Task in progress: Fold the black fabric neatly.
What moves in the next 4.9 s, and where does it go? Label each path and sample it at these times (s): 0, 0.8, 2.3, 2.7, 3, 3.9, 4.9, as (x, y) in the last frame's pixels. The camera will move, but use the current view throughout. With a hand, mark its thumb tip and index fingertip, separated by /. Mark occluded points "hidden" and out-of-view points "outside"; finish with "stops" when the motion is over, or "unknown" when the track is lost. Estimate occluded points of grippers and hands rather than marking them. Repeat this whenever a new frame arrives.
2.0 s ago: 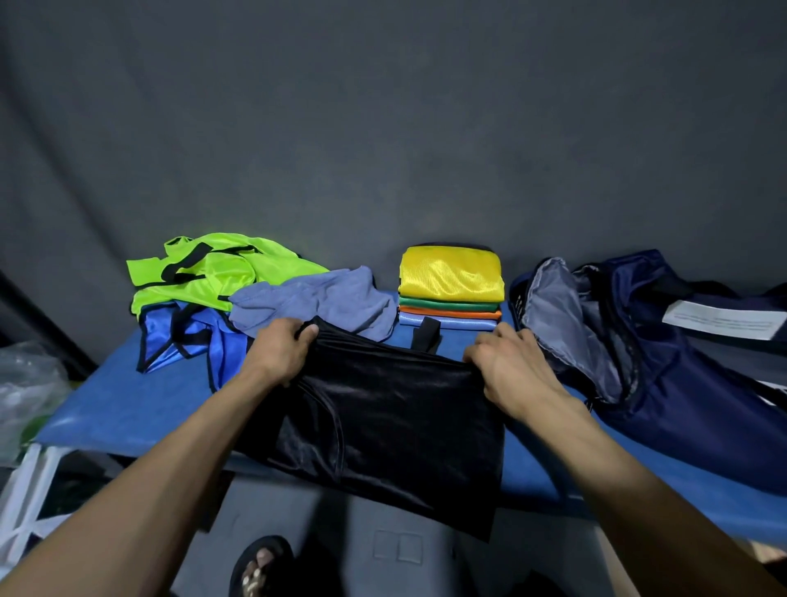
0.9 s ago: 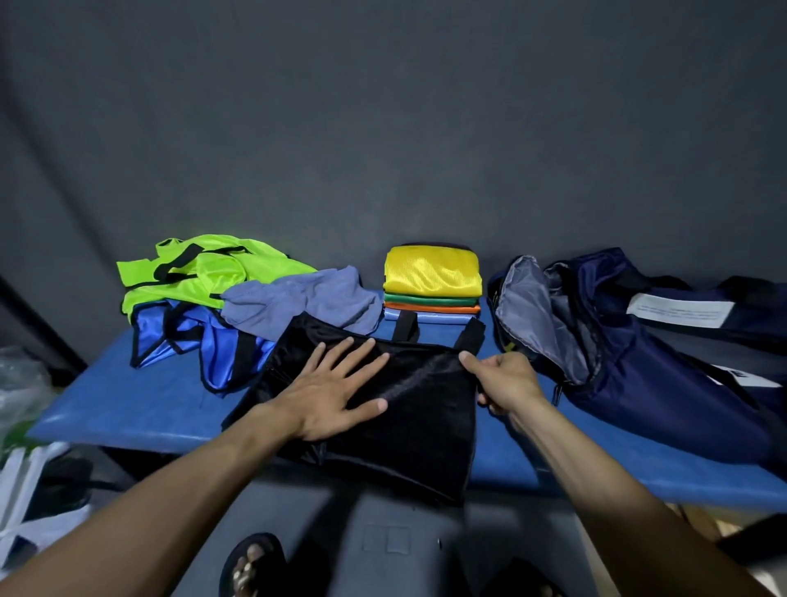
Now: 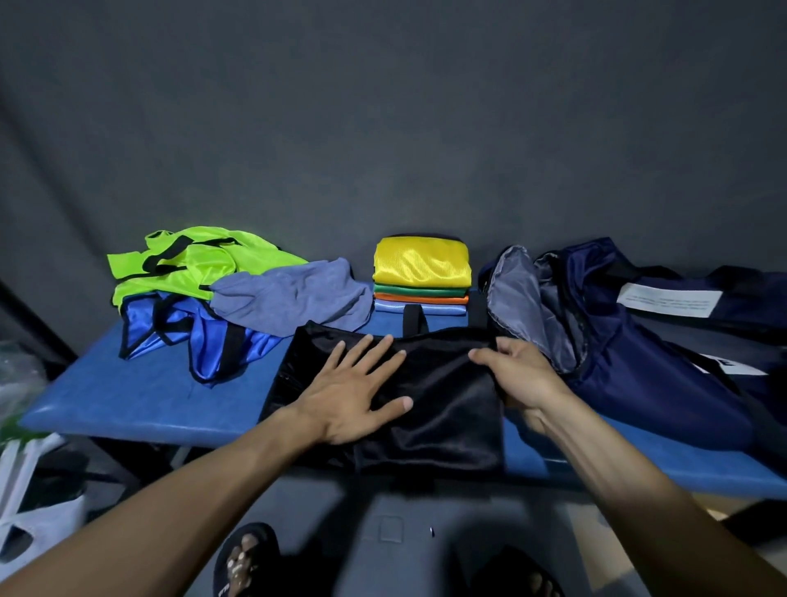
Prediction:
black fabric vest: (393, 400) (348, 396) (343, 393) (362, 376) (400, 354) (399, 379) (399, 392)
left hand: (407, 400)/(403, 348) (324, 321)/(329, 343) (321, 359)/(320, 348) (333, 425)/(349, 357) (337, 262)/(348, 273) (352, 317)/(349, 319) (400, 327)/(390, 319)
right hand: (463, 352)/(471, 354) (295, 370)/(305, 335) (379, 467)/(363, 448) (388, 340)/(381, 328) (450, 237)/(451, 221) (426, 349)/(446, 317) (420, 364)/(441, 312)

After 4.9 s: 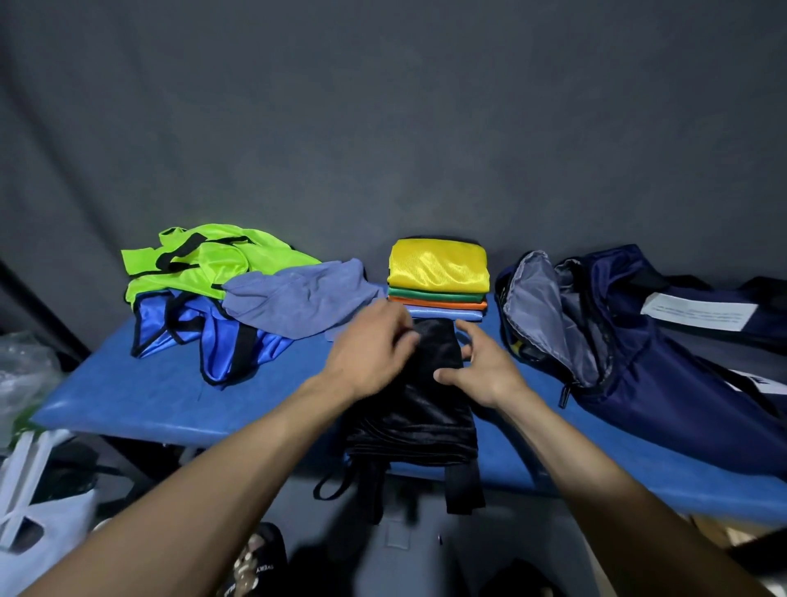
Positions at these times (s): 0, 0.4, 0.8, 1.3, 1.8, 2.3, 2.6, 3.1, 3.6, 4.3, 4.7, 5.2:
black fabric vest: (412, 400) (413, 382) (405, 369) (406, 377) (407, 373) (407, 372) (407, 372) (404, 377) (405, 378) (412, 374) (411, 391) (414, 392)
left hand: (415, 333)/(405, 325) (435, 391)/(426, 344) (458, 440)/(458, 422) (443, 454)/(458, 422) (433, 415)/(442, 401) (433, 409)/(439, 402) (439, 409)/(440, 400) (455, 441)/(445, 428) (454, 439)/(457, 425) (441, 431)/(443, 430) (313, 498)/(336, 466) (399, 516)/(367, 475)
right hand: (435, 372)/(457, 318) (450, 375)/(463, 331) (477, 522)/(452, 455) (449, 491)/(460, 408) (437, 440)/(442, 411) (454, 422)/(457, 410) (456, 411)/(462, 408) (464, 506)/(451, 432) (457, 474)/(456, 459) (458, 413)/(457, 412) (433, 440)/(432, 408) (412, 478)/(431, 434)

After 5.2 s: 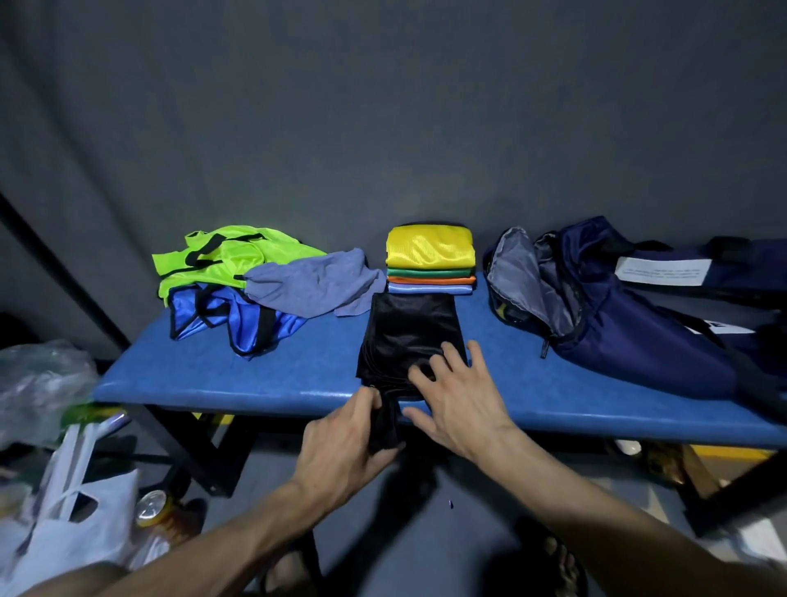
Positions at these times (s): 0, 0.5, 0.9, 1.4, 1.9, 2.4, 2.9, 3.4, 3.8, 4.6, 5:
black fabric vest: (412, 346) (411, 346) (412, 344) (408, 341) (423, 369) (419, 355) (414, 355) (421, 356) (426, 358) (424, 344) (406, 338)
left hand: (405, 445)/(376, 411) (390, 397)/(386, 392) (391, 363)/(376, 343) (381, 403)/(384, 360) (392, 340)/(374, 371) (392, 326)/(370, 352) (385, 322)/(379, 335) (388, 317)/(378, 339) (383, 315)/(375, 336) (393, 321)/(388, 323) (380, 308)/(383, 306)
right hand: (415, 419)/(430, 384) (420, 413)/(423, 371) (451, 407)/(433, 362) (453, 382)/(434, 356) (459, 344)/(455, 354) (453, 328)/(458, 341) (456, 324)/(461, 344) (455, 327)/(461, 345) (445, 331)/(457, 341) (439, 311)/(448, 314) (447, 323)/(446, 323)

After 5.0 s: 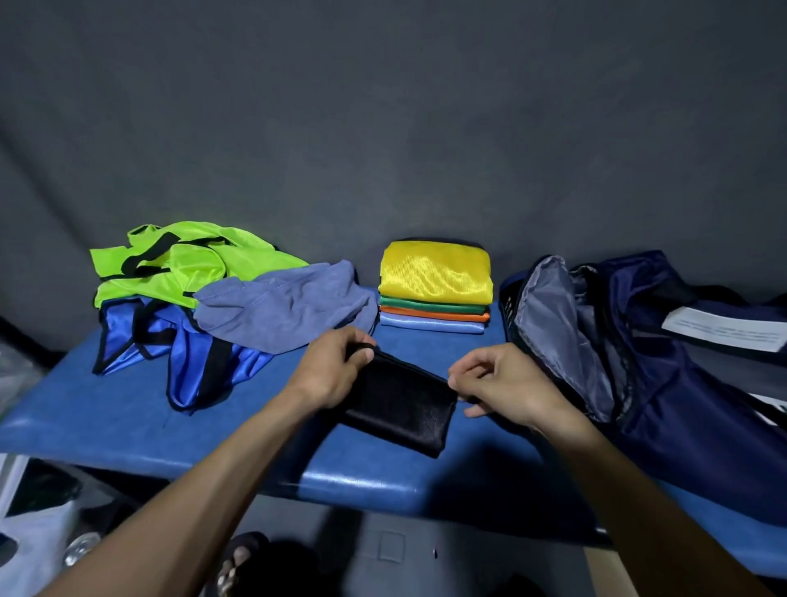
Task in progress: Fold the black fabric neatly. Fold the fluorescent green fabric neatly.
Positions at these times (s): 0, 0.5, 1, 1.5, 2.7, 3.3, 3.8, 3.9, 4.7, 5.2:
black fabric vest: (396, 401) (397, 402) (399, 398) (426, 361) (426, 352) (404, 350) (419, 349) stops
fluorescent green vest: (191, 263) (191, 263) (191, 263) (191, 263) (191, 263) (191, 263) (191, 263) (191, 263) outside (301, 427)
left hand: (367, 351)/(371, 346) (367, 352)/(373, 347) (361, 349)/(370, 350) (380, 314)/(386, 336) (426, 349)/(415, 320) (396, 376)/(411, 315) (169, 287)/(152, 250) (178, 285)/(160, 250) outside (200, 206)/(202, 252)
right hand: (451, 383)/(450, 382) (453, 397)/(443, 381) (461, 371)/(445, 375) (457, 338)/(463, 317) (422, 381)/(434, 327) (409, 368)/(424, 320) (314, 395)/(300, 343) (297, 395)/(279, 340) (236, 370)/(253, 296) (410, 293)/(391, 284)

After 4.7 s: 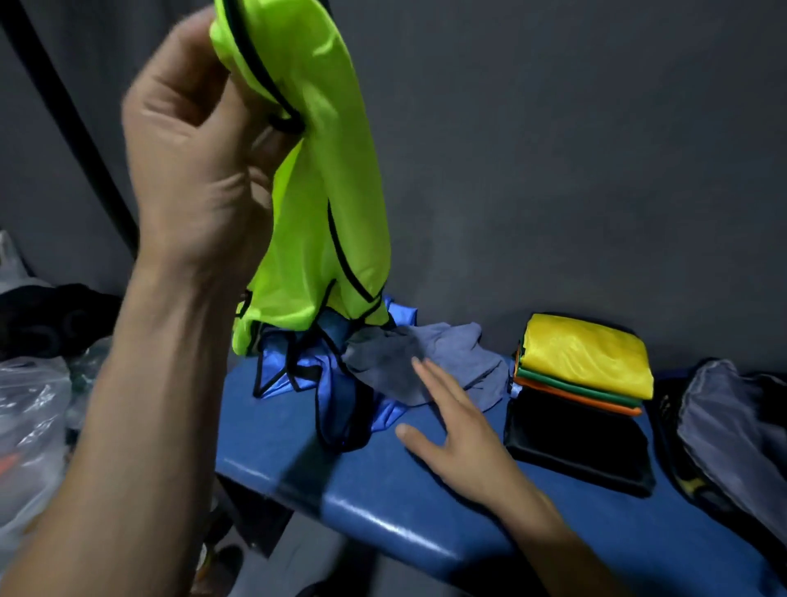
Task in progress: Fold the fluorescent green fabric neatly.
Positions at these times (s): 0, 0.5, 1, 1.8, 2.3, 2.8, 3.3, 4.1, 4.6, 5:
fluorescent green vest: (322, 197) (497, 516) outside (626, 573) outside (559, 567) outside outside outside outside
left hand: (275, 66)/(274, 53) (455, 290)/(446, 328) (563, 367)/(592, 375) (476, 531)/(466, 518) (531, 324)/(541, 348) (445, 339)/(447, 279) (461, 297)/(477, 309) (618, 465)/(625, 460) (659, 441)/(599, 460) (570, 401)/(570, 389)
right hand: (396, 425)/(416, 355) (612, 390)/(573, 372) (666, 425)/(619, 425) (753, 465)/(673, 402) (638, 477)/(615, 457) outside/(711, 451) (727, 488)/(674, 463) (651, 472)/(617, 453) (641, 507)/(622, 428) (741, 415)/(719, 413)

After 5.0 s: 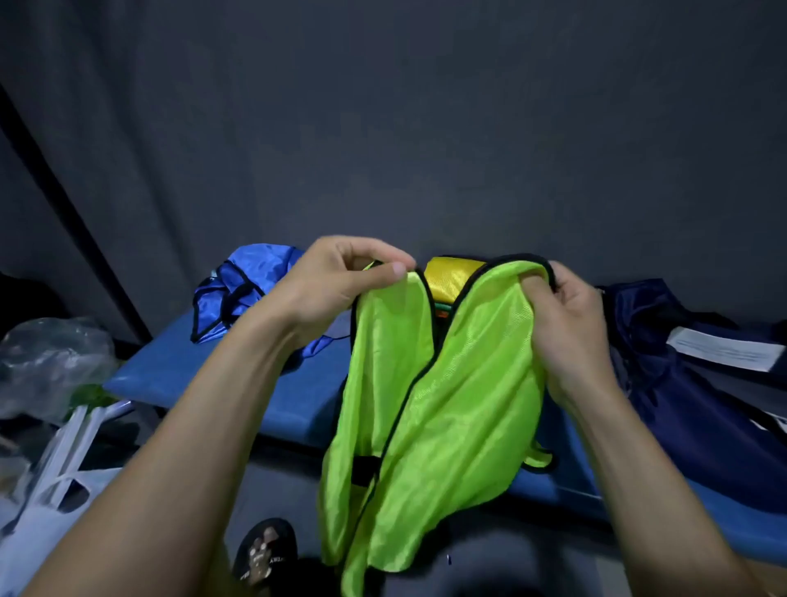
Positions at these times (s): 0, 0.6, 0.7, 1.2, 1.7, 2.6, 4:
fluorescent green vest: (437, 412) (446, 436) (442, 437) (442, 437) (428, 450) (414, 457) (405, 412)
left hand: (410, 271)/(413, 266) (428, 280)/(441, 268) (432, 286)/(439, 274) (422, 284)/(438, 303) (402, 337)/(404, 329) (408, 320)/(394, 323) (316, 314)/(306, 305)
right hand: (522, 277)/(506, 275) (437, 304)/(446, 322) (437, 301)/(458, 327) (442, 294)/(470, 325) (435, 335)/(442, 347) (400, 350)/(431, 356) (543, 306)/(545, 333)

